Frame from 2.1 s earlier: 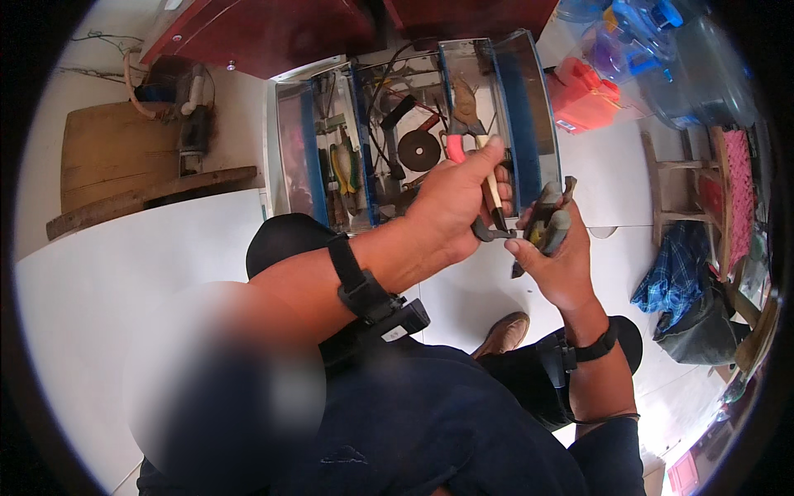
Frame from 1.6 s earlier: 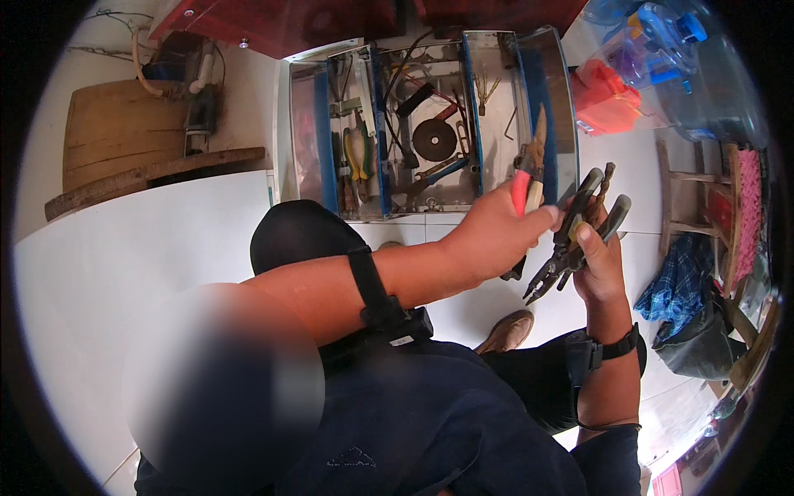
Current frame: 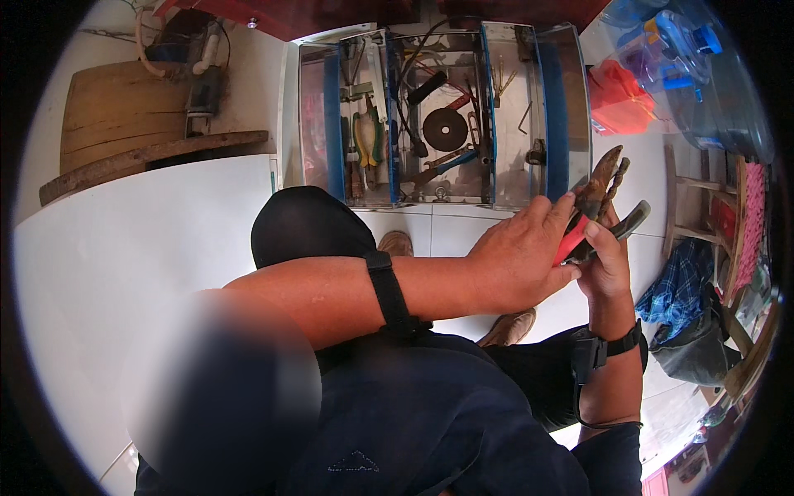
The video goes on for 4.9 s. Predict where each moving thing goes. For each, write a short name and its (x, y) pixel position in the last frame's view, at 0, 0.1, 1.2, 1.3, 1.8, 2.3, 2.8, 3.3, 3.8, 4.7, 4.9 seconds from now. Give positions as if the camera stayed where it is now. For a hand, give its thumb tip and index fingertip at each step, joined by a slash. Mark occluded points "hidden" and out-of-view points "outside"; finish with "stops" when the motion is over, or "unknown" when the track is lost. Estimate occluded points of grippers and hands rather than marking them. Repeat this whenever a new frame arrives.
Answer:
red and cream handled shears: (587, 211) (587, 211) (583, 209) (583, 209) (582, 209) (591, 205) (602, 203) stops
bunch of gray-handled pliers and drill bit: (600, 232) (601, 232) (599, 229) (599, 229) (599, 229) (606, 225) (617, 225) stops
left hand: (568, 273)/(569, 202) (568, 273)/(569, 202) (565, 272)/(564, 197) (565, 272)/(564, 198) (567, 270)/(563, 197) (572, 257)/(567, 195) (574, 259)/(568, 205) (570, 256)/(570, 195) (571, 256)/(568, 198) (568, 257)/(566, 199) (568, 249)/(565, 201)
right hand: (591, 223)/(580, 184) (592, 224)/(579, 184) (589, 223)/(576, 183) (589, 223)/(576, 183) (589, 223)/(575, 182) (600, 217)/(586, 178) (615, 211)/(599, 179) stops

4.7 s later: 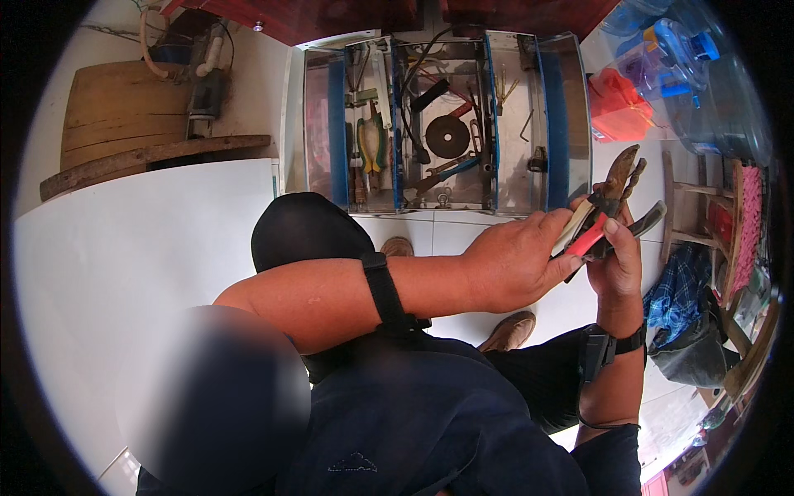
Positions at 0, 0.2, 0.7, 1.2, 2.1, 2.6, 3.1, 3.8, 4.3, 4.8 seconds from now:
red and cream handled shears: (599, 210) (599, 208) (596, 216) (595, 214) (594, 205) (594, 205) (593, 203) (599, 206) (599, 198) (590, 192)
bunch of gray-handled pliers and drill bit: (615, 231) (615, 231) (608, 234) (606, 233) (603, 227) (604, 224) (604, 224) (608, 230) (602, 227) (594, 222)
small brown cylindrical tool with metal tip: (360, 187) (360, 187) (360, 187) (360, 187) (360, 187) (361, 188) (379, 164) (438, 93) (603, 156) (606, 141)
yellow and green handled pliers: (372, 148) (372, 148) (372, 148) (375, 153) (372, 127) (381, 121) stops
left hand: (570, 261)/(568, 205) (570, 253)/(567, 206) (381, 71)/(375, 76) (385, 141)/(369, 130) (356, 160)/(360, 160) (354, 182)/(359, 182) (356, 183)/(361, 181) (423, 105)/(439, 88) (561, 153)/(575, 117) (575, 151)/(581, 115)

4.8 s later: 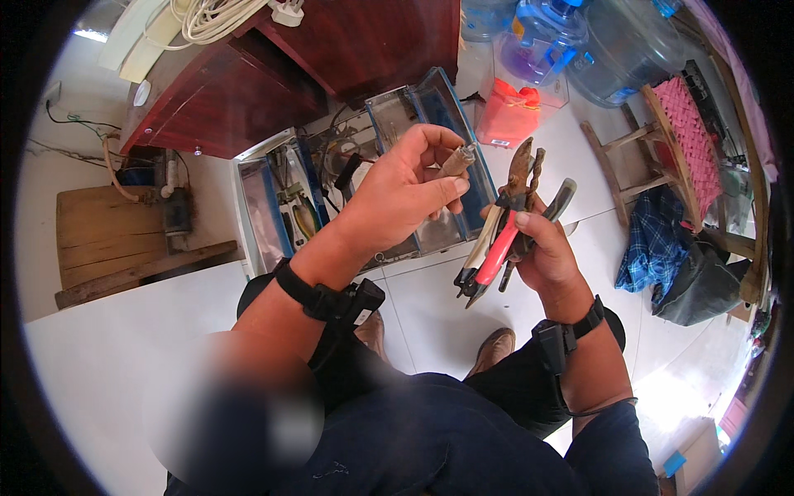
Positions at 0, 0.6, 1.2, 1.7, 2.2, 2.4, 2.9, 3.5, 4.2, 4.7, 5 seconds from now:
small brown cylindrical tool with metal tip: (455, 164) (454, 161) (454, 163) (451, 167) (448, 172) (448, 173) (450, 166) (447, 152) (440, 153) stops
left hand: (462, 183)/(461, 150) (465, 179)/(456, 147) (464, 179)/(452, 153) (462, 184)/(451, 155) (457, 184)/(450, 164) (457, 185)/(450, 164) (460, 182)/(449, 156) (451, 162)/(449, 144) (425, 132)/(450, 132) (420, 130)/(448, 130) (425, 134)/(450, 129)

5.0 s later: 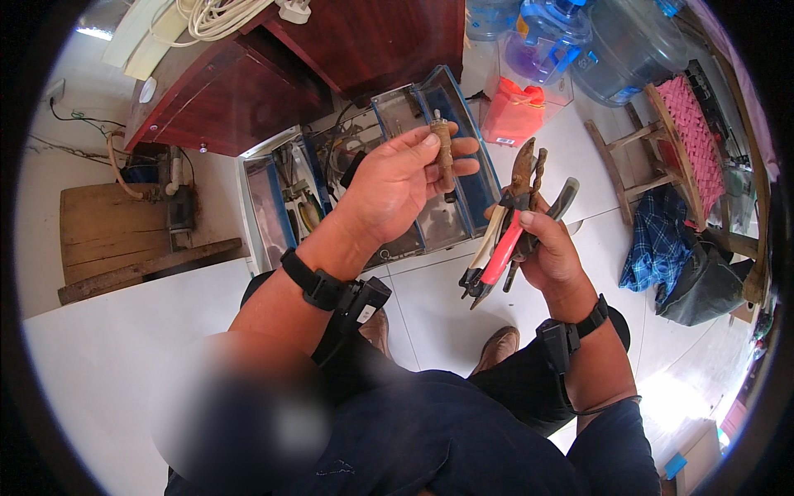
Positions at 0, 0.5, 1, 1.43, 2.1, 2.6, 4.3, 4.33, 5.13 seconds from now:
left hand: (430, 135)/(454, 129) (434, 138)/(458, 130) (432, 138)/(458, 129) (431, 138)/(457, 131) (427, 138)/(457, 136) (427, 135)/(463, 148) (434, 134)/(468, 160) stops

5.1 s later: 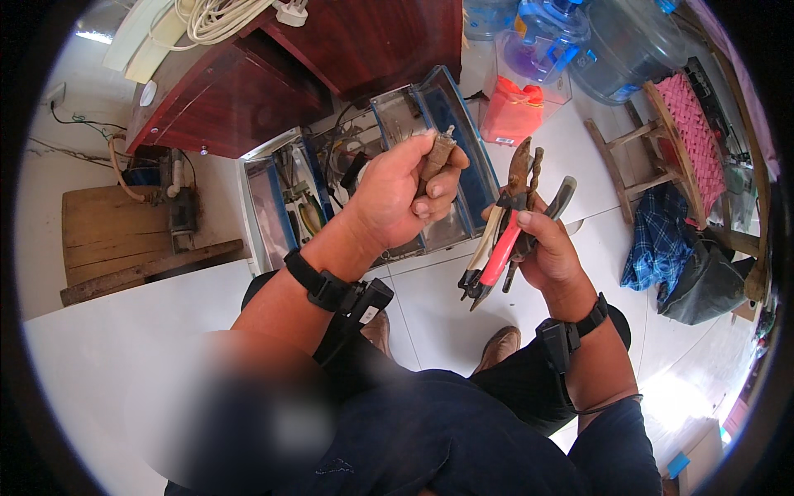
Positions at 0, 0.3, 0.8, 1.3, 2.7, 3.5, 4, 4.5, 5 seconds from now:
small brown cylindrical tool with metal tip: (435, 160) (434, 159) (435, 161) (442, 168) (468, 194) (463, 199) (475, 214) (294, 96) hidden
left hand: (426, 134)/(461, 162) (428, 134)/(461, 162) (430, 134)/(462, 164) (433, 140)/(466, 166) (477, 207)/(477, 194) (470, 209)/(471, 200) (482, 224)/(480, 216) (308, 97)/(313, 98) (375, 177)/(364, 178)
right hand: (525, 207)/(503, 188) (523, 209)/(503, 189) (524, 207)/(502, 188) (523, 208)/(501, 188) (513, 219)/(501, 188) (542, 207)/(501, 190) (527, 208)/(504, 191) (534, 204)/(508, 185) (544, 199)/(517, 182)

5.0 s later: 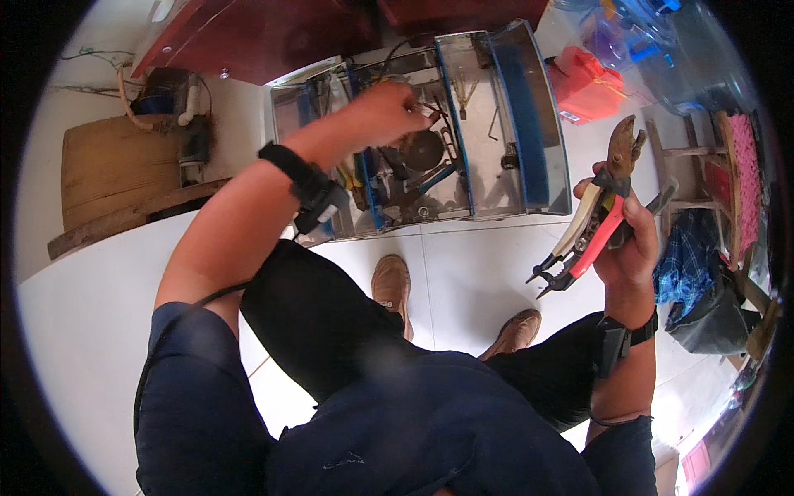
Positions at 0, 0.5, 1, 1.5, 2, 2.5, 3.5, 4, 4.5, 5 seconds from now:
red and cream handled shears: (605, 196) (611, 205) (607, 204) (609, 201) (605, 203) (606, 204) (605, 205) (608, 205) (619, 218) (630, 234)
bunch of gray-handled pliers and drill bit: (617, 227) (620, 236) (617, 237) (619, 236) (617, 234) (619, 234) (616, 237) (615, 240) (629, 251) (638, 267)
left hand: (430, 121)/(415, 120) (482, 174)/(473, 153) (481, 179)/(480, 164) (334, 134)/(322, 132) (346, 198)/(329, 196) (331, 181)/(328, 180) (359, 129)/(334, 113) (351, 116)/(335, 106) (464, 83)/(475, 72) (471, 71)/(478, 63)
right hand: (635, 192)/(599, 163) (642, 209)/(602, 172) (636, 209)/(597, 172) (637, 205)/(598, 172) (631, 201)/(595, 173) (634, 203)/(595, 173) (632, 203)/(594, 176) (635, 208)/(596, 176) (651, 223)/(609, 184) (660, 238)/(620, 198)

